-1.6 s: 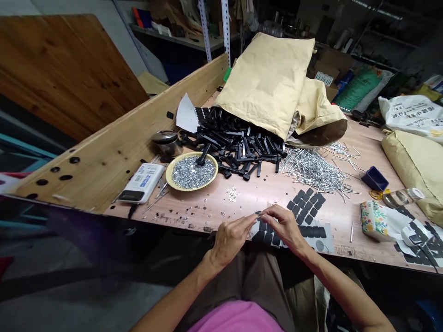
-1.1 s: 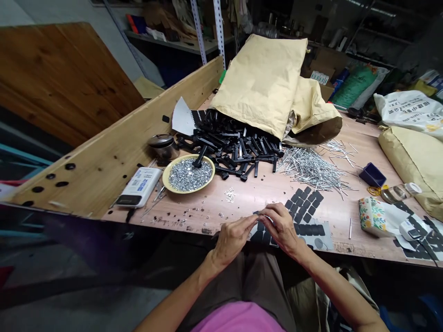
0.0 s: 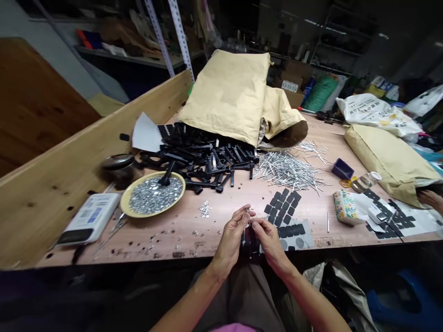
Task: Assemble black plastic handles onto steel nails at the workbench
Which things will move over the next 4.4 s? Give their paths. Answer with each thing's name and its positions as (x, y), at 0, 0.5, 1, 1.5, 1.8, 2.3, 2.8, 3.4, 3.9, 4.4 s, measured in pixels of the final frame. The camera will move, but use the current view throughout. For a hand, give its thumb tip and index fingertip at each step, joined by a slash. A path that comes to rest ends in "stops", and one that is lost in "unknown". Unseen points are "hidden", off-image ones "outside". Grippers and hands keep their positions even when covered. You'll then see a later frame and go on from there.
bunch of black plastic handles: hidden hidden hidden hidden hidden hidden hidden hidden (220, 180) (208, 185)
left hand: (249, 213)/(254, 216) (258, 218)/(253, 209) unknown
right hand: (250, 225)/(246, 227) (291, 200)/(288, 201) (287, 210)/(283, 213) (283, 216)/(279, 219) (309, 215)/(306, 215) unknown

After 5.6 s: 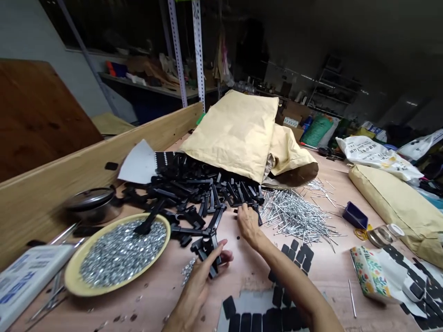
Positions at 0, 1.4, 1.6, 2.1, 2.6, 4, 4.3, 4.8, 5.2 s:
bunch of black plastic handles: (208, 251) (225, 256) (226, 255) (230, 260) (240, 274) (234, 261) (234, 259) (231, 256) (242, 262)
left hand: (228, 243)/(226, 242) (243, 262)/(237, 254) (244, 263)/(238, 255) (231, 267)/(231, 253) (245, 284)/(243, 268) (248, 276)/(241, 263) (241, 268)/(238, 258) (235, 264)/(234, 257) (236, 272)/(243, 262)
right hand: (244, 216)/(237, 214) (265, 222)/(260, 224) (260, 217)/(253, 219) (251, 240)/(249, 240) (251, 242)/(246, 231) (263, 218)/(259, 217) (254, 215)/(251, 216) (251, 221)/(249, 222) (249, 252)/(243, 252)

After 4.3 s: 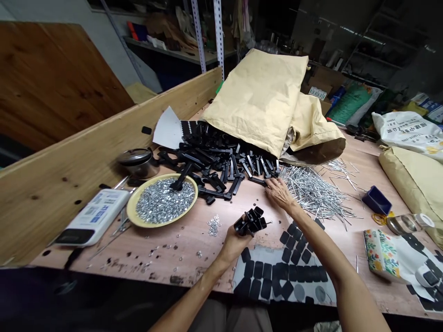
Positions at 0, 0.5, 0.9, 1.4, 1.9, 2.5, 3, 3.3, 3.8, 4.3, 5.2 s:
bunch of black plastic handles: (250, 222) (247, 220) (257, 227) (250, 220) (243, 211) (255, 220) (249, 217) (246, 210) (264, 217) (273, 230) (275, 223)
steel nail: hidden hidden hidden hidden hidden hidden hidden (278, 183) (276, 197) (282, 216) hidden
left hand: (256, 230)/(254, 222) (251, 227)/(250, 221) (252, 233)/(258, 226) (261, 231)/(258, 221) (259, 221)/(255, 219) (266, 230)/(262, 228) (266, 229)/(262, 225) (264, 222)/(261, 218) (261, 226)/(262, 222) (267, 236)/(273, 229) (286, 226)/(280, 226)
right hand: (269, 189)/(266, 190) (268, 193)/(265, 193) (264, 217)/(259, 217) (277, 187)/(276, 191) (280, 180)/(276, 182) (265, 221)/(262, 218) (284, 191)/(282, 195) (280, 185)/(279, 188) (281, 203)/(275, 187) (284, 216)/(284, 195) (291, 223)/(274, 216)

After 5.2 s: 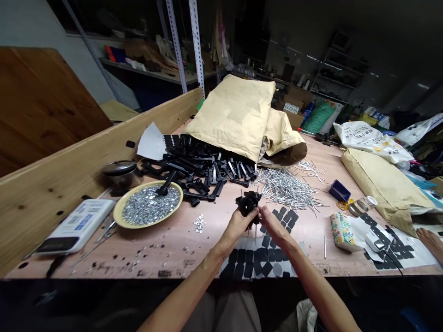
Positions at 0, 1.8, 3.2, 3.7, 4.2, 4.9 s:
bunch of black plastic handles: (248, 204) (251, 200) (239, 202) (234, 201) stops
black plastic handle with nail: hidden hidden hidden (234, 226) (198, 272) (178, 270)
left hand: (259, 207)/(256, 211) (257, 200)/(254, 193) (239, 189)/(238, 196) (238, 229)/(243, 237) (208, 258)/(213, 257) (194, 244)/(200, 236)
right hand: (262, 204)/(251, 204) (253, 202)/(248, 199) (245, 198)/(245, 193) (257, 229)/(252, 230) (224, 235)/(221, 234) (205, 221)/(205, 220)

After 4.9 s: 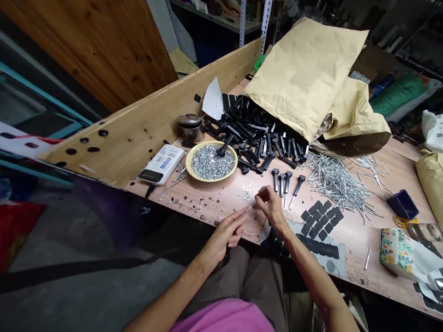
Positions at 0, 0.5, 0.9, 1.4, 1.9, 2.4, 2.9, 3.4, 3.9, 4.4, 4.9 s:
black plastic handle with nail: (233, 232) (245, 227) (252, 226) (256, 234) (263, 233) (297, 245) hidden hidden hidden hidden hidden
black plastic handle with nail: (298, 185) (298, 185) (298, 185) (298, 185) (298, 185) (298, 185) (298, 185) (302, 189) (295, 200) (289, 234) (280, 245)
left hand: (249, 216)/(249, 207) (262, 220)/(263, 211) (269, 221)/(267, 210) (272, 231)/(275, 230) (270, 231)/(277, 228) (305, 222)/(304, 218) (305, 196)/(296, 190) (310, 198)/(305, 196) (309, 201)/(308, 205) (309, 219)/(311, 206) (302, 225)/(300, 215)
right hand: (256, 197)/(256, 195) (265, 208)/(272, 208) (272, 213)/(269, 213) (278, 223)/(270, 221) (281, 226)/(277, 230) (302, 227)/(294, 224) (338, 216)/(332, 218) (336, 213)/(333, 216) (332, 221)/(326, 225) (331, 222)/(325, 226) (321, 232)/(318, 237)

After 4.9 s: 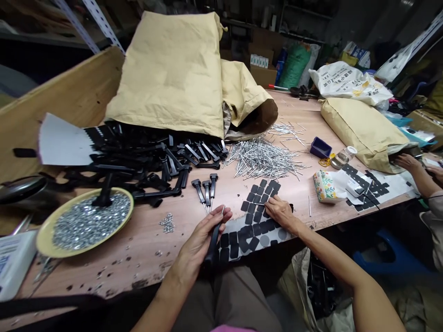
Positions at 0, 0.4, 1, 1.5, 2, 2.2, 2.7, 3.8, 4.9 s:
black plastic handle with nail: (211, 249) (212, 267) (213, 267) (169, 264) (130, 293) (139, 288) (171, 263) (180, 262) (176, 278)
left hand: (226, 215)/(222, 207) (222, 227)/(221, 225) (223, 224)/(222, 224) (174, 224)/(174, 226) (155, 258)/(162, 255) (161, 256)/(173, 250) (183, 245)/(198, 234) (197, 253)/(205, 250) (182, 264)/(203, 264)
right hand: (266, 205)/(267, 210) (273, 185)/(273, 190) (262, 216)/(265, 219) (326, 250)/(327, 245) (205, 243)/(206, 244) (205, 240)/(205, 245) (193, 230)/(195, 237) (202, 245)/(199, 246) (201, 248)/(197, 251)

